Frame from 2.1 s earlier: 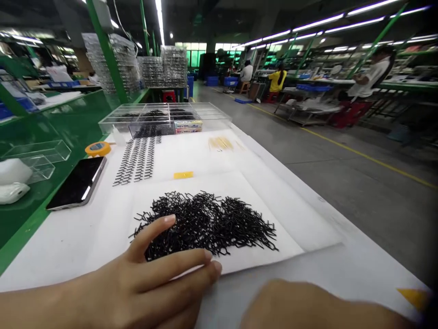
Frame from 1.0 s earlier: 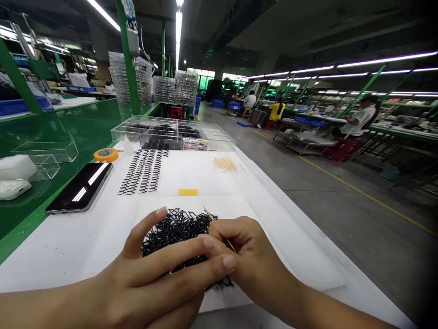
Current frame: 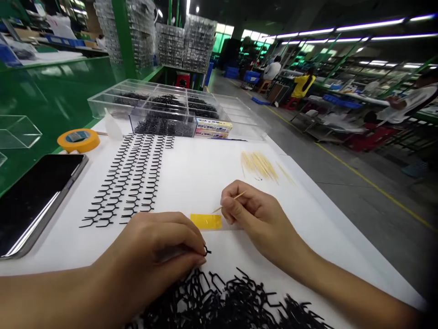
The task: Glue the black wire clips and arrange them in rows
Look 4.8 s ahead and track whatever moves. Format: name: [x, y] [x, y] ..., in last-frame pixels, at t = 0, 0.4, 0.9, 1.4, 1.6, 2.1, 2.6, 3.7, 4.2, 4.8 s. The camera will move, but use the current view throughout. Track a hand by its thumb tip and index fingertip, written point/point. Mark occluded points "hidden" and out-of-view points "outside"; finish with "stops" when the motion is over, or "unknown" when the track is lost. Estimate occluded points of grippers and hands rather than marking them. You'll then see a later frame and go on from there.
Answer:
wooden toothpick: [229, 202] [228, 206] [227, 206] [223, 225] [220, 227] [221, 227] [222, 227] [228, 209] [221, 227] [221, 227]
left hand: [198, 251]/[208, 262] [197, 246]/[207, 253] [198, 244]/[205, 252] [197, 244]/[205, 253] [196, 246]/[204, 254] [195, 242]/[204, 248] [193, 246]/[206, 254] stops
right hand: [219, 195]/[226, 211] [222, 192]/[228, 220] [222, 192]/[227, 220] [221, 201]/[227, 235] [218, 201]/[225, 239] [218, 203]/[224, 239] [217, 206]/[226, 242] [226, 194]/[226, 223] [220, 202]/[227, 240] [221, 202]/[227, 240]

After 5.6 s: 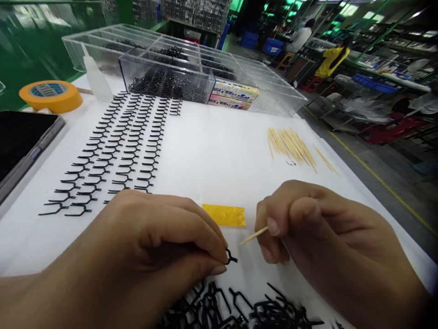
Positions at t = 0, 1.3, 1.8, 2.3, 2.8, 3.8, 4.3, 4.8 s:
wooden toothpick: [264, 229] [269, 237] [268, 236] [269, 232] [282, 206] [266, 204] [262, 204] [270, 221]
right hand: [290, 198]/[274, 240] [245, 287]/[224, 218] [235, 270]/[215, 209] [239, 261]/[227, 211] [270, 189]/[260, 225] [256, 191]/[250, 219] [252, 192]/[248, 219] [270, 198]/[260, 232]

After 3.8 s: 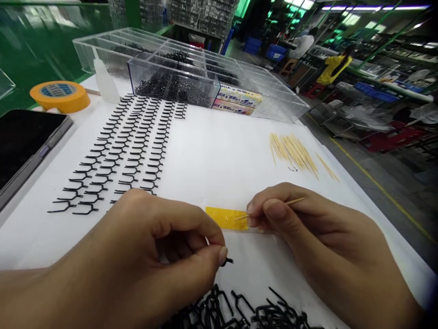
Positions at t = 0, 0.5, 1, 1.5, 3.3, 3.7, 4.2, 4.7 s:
wooden toothpick: [270, 209] [266, 209] [273, 226] [270, 239] [264, 244] [251, 252] [263, 247] [283, 221]
left hand: [217, 247]/[221, 268] [220, 247]/[222, 268] [219, 248]/[223, 268] [222, 249]/[227, 269] [222, 248]/[225, 269] [222, 248]/[226, 268] [223, 248]/[224, 269] [230, 243]/[227, 252]
right hand: [259, 196]/[253, 223] [255, 197]/[251, 223] [274, 204]/[264, 237] [265, 217]/[258, 256] [313, 240]/[272, 255] unknown

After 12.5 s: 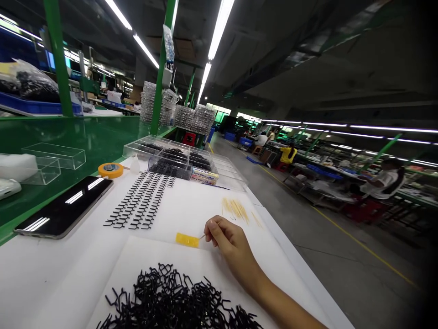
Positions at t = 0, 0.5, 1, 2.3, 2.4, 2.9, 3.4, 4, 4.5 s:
wooden toothpick: [203, 237] [204, 237] hidden [201, 234] [203, 234] [202, 232] [202, 229] [199, 244] [200, 250]
black Y-shaped wire clip: hidden hidden hidden hidden hidden [192, 280] [188, 243] [188, 256] [189, 263]
right hand: [206, 219]/[204, 234] [205, 219]/[203, 235] [206, 219]/[206, 235] [206, 218]/[204, 235] [206, 218]/[205, 233] [209, 219]/[205, 235] [198, 236]/[190, 240] [187, 258]/[185, 258] [185, 265]/[183, 265]

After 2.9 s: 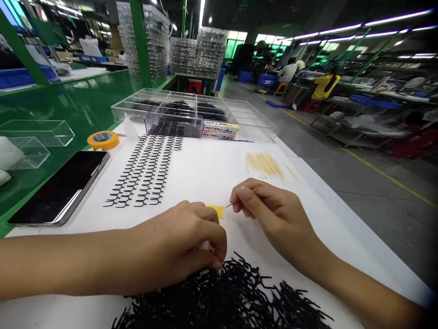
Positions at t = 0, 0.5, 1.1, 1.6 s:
wooden toothpick: [229, 206] [232, 207] [231, 231] [234, 242]
black Y-shaped wire clip: [223, 266] [214, 231] [217, 250] [220, 264]
left hand: [216, 256]/[219, 266] [220, 226]/[219, 224] [222, 247]/[209, 236] [220, 272]/[207, 253]
right hand: [239, 188]/[235, 210] [227, 216]/[216, 225] [215, 251]/[212, 255] [213, 264]/[211, 269]

